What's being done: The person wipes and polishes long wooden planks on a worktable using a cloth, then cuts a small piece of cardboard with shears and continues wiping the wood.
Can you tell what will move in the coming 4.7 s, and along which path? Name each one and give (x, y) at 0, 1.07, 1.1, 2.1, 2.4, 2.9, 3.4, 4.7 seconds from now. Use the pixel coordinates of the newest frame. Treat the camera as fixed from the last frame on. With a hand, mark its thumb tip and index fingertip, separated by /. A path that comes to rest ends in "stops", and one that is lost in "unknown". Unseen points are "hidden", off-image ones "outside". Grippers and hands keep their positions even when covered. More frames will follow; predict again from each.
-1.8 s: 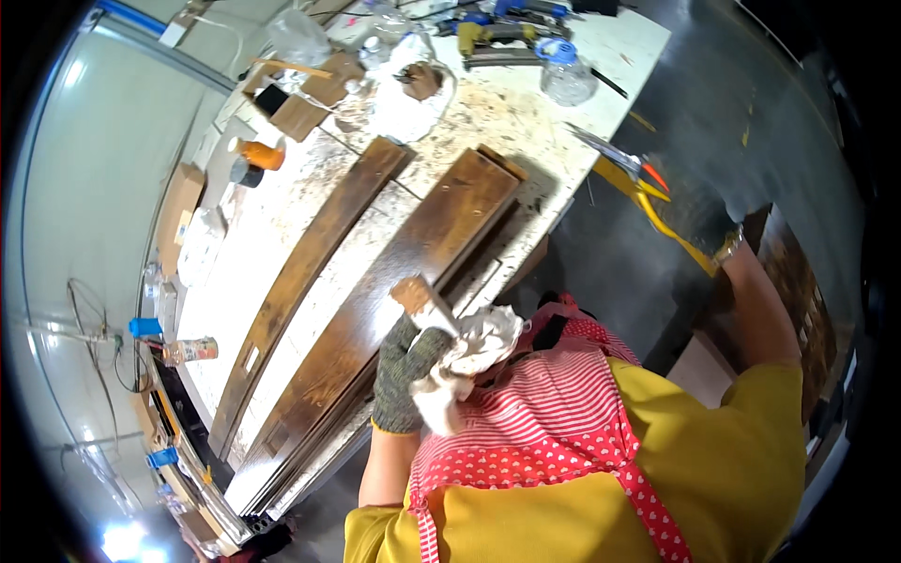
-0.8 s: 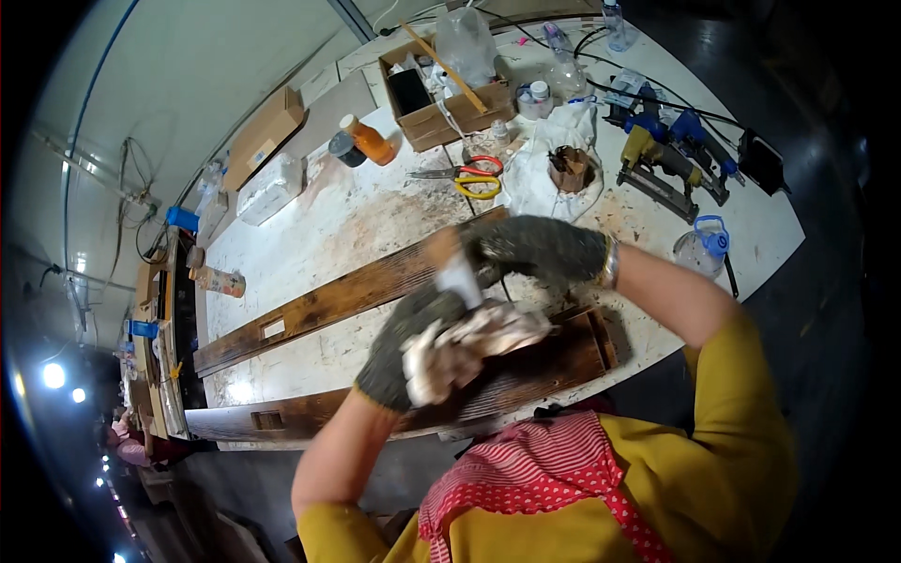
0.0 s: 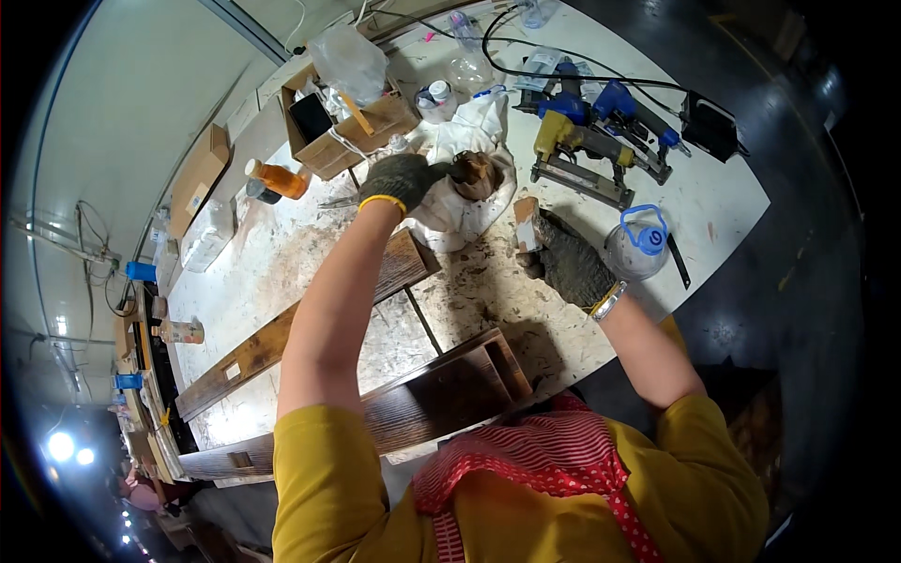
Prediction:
stained white cloth: (434, 208) (434, 217) (433, 217) (440, 220) (449, 221) (446, 220) (452, 223) (232, 463)
wide flat putty scraper: (528, 224) (487, 161) (489, 161) (477, 183) (487, 180) (485, 186) (474, 151) (548, 399)
narrow metal putty knife: hidden (439, 165) (438, 164) (432, 187) (453, 180) (440, 177) hidden hidden
left hand: (439, 173)/(424, 174) (420, 199)/(427, 177) (417, 198)/(425, 176) (443, 218)/(452, 201) (443, 231)/(450, 205) (425, 188)/(429, 192) (449, 179)/(444, 178) (216, 444)/(210, 432)
right hand: (540, 223)/(528, 228) (492, 176)/(490, 149) (491, 177)/(489, 152) (493, 164)/(477, 166) (485, 165)/(473, 164) (495, 162)/(484, 165) (472, 157)/(488, 145) (542, 417)/(559, 393)

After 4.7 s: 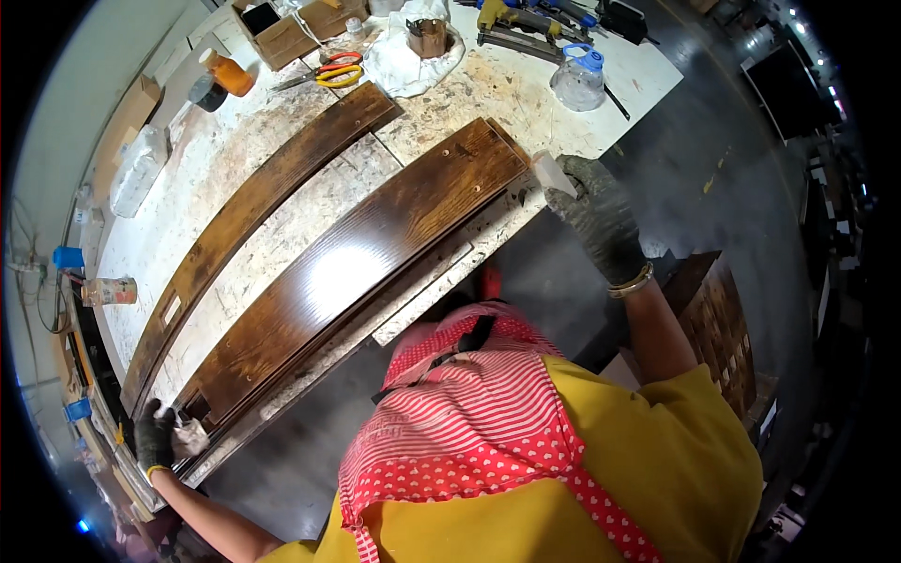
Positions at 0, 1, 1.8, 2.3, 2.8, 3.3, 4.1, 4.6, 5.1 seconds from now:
stained white cloth: (190, 436) (196, 452) (197, 450) (165, 470) (170, 470) (164, 478) (159, 478) stops
wide flat putty scraper: (552, 175) (344, 351) (336, 330) (272, 386) (238, 410) (214, 427) (192, 456) (180, 464) (191, 450)
left hand: (167, 415)/(158, 401) (183, 429)/(172, 412) (183, 429)/(168, 410) (150, 448)/(141, 435) (156, 453)/(148, 442) (150, 459)/(143, 446) (149, 464)/(145, 451) stops
right hand: (551, 196)/(560, 167) (356, 355)/(352, 326) (333, 345)/(338, 312) (272, 400)/(275, 384) (240, 422)/(234, 403) (223, 440)/(214, 425) (202, 464)/(192, 453) (189, 474)/(180, 463) (197, 458)/(194, 450)

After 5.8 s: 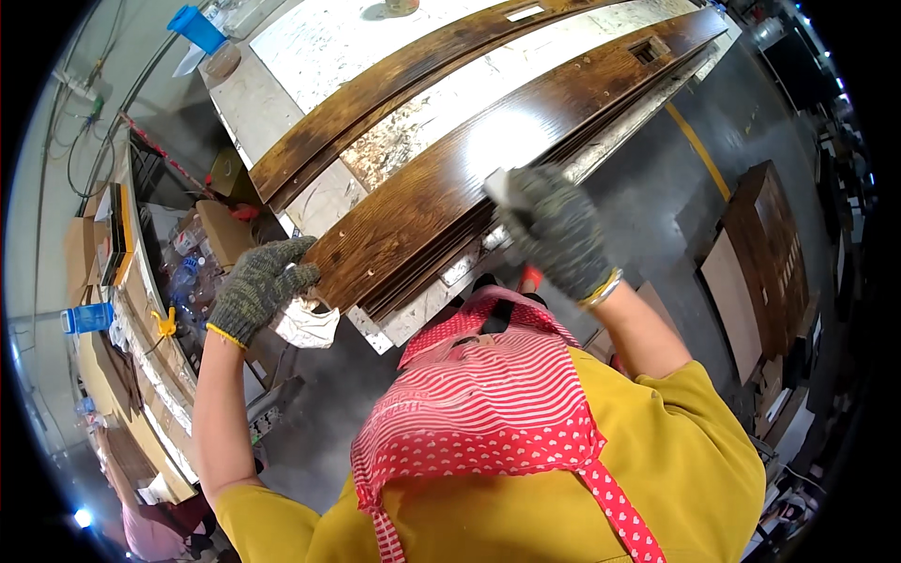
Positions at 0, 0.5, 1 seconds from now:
stained white cloth: (308, 324) (300, 325) (313, 365)
wide flat putty scraper: (497, 187) (335, 347) (364, 299)
left hand: (313, 271)/(306, 242) (307, 274)/(297, 243) (315, 313)/(316, 264)
right hand: (508, 210)/(517, 174) (368, 362)/(344, 336) (392, 315)/(372, 289)

